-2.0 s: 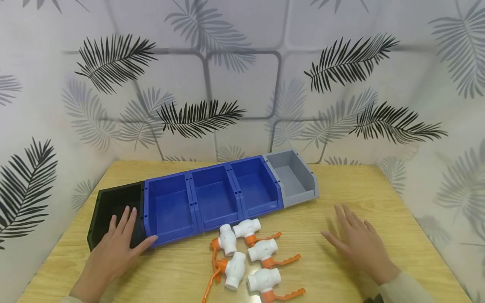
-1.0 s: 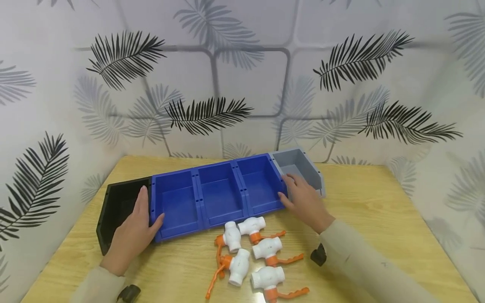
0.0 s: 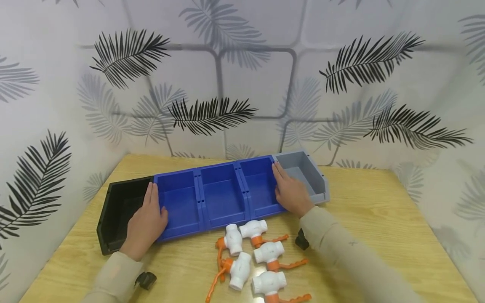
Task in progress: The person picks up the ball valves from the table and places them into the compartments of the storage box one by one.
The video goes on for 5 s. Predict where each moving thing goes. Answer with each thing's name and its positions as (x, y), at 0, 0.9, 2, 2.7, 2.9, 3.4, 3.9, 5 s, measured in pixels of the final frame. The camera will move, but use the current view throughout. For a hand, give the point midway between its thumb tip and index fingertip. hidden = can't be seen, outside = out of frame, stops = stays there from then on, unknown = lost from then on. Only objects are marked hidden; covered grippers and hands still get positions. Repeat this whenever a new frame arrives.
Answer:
black, blue and gray storage box: (222, 195) (221, 196) (225, 193) (233, 191) (236, 189) (244, 188) (251, 189) (254, 191)
left hand: (168, 193) (167, 193) (172, 186) (182, 179) (186, 177) (195, 174) (202, 173) (202, 175)
right hand: (274, 174) (273, 174) (277, 176) (286, 178) (288, 179) (296, 181) (303, 183) (305, 182)

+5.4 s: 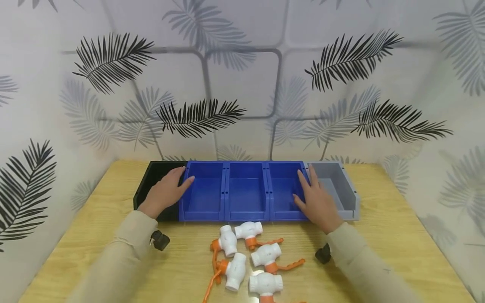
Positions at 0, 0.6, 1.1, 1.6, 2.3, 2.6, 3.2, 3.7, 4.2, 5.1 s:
white ball valve with orange handle: (268, 258) (268, 258) (268, 258) (268, 258) (268, 258) (268, 258) (268, 258) (268, 258) (271, 252) (318, 215)
left hand: (194, 171) (152, 158) (149, 164) stops
right hand: (293, 181) (303, 218) (292, 258) (286, 259) (283, 261) (283, 261) (284, 259) (286, 258) (288, 253) (324, 228)

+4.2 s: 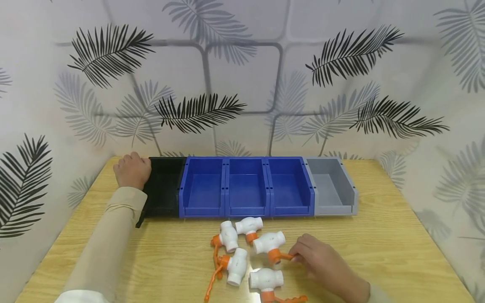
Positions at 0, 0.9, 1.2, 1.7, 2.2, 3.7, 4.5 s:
white ball valve with orange handle: (271, 247) (317, 210) (330, 204) (336, 197) (330, 188) (319, 178) (319, 179)
right hand: (289, 247) (323, 223) (332, 218) (335, 209) (328, 199) (313, 186) (313, 188)

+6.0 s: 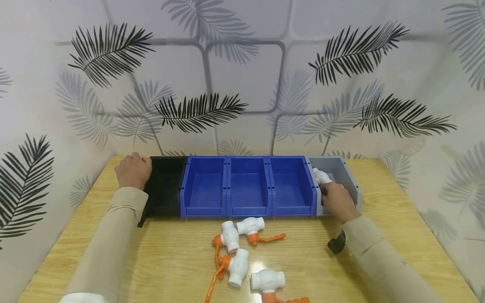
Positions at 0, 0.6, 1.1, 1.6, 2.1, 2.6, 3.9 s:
right hand: (317, 190) (318, 190) (322, 215) (295, 228) (273, 229) (267, 234) (262, 238)

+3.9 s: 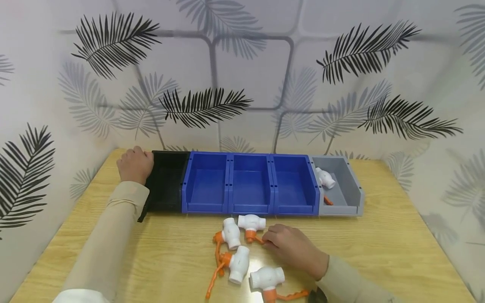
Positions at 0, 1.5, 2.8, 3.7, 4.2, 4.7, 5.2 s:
white ball valve with orange handle: (252, 227) (266, 214) (291, 181) (286, 179) stops
right hand: (264, 236) (277, 230) (291, 196) (284, 189) stops

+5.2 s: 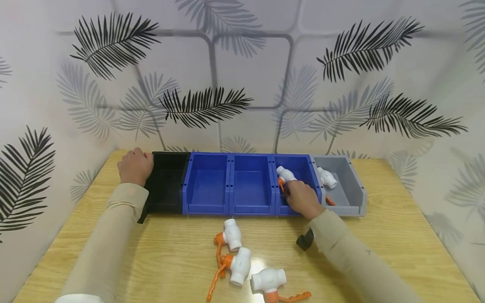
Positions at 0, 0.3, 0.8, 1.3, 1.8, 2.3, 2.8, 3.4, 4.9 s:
white ball valve with orange handle: (271, 284) (271, 284) (271, 284) (271, 284) (271, 284) (271, 284) (271, 284) (270, 284) (273, 270)
right hand: (284, 192) (283, 192) (282, 190) (282, 190) (285, 195) (293, 239) (295, 270) (293, 290) (289, 275)

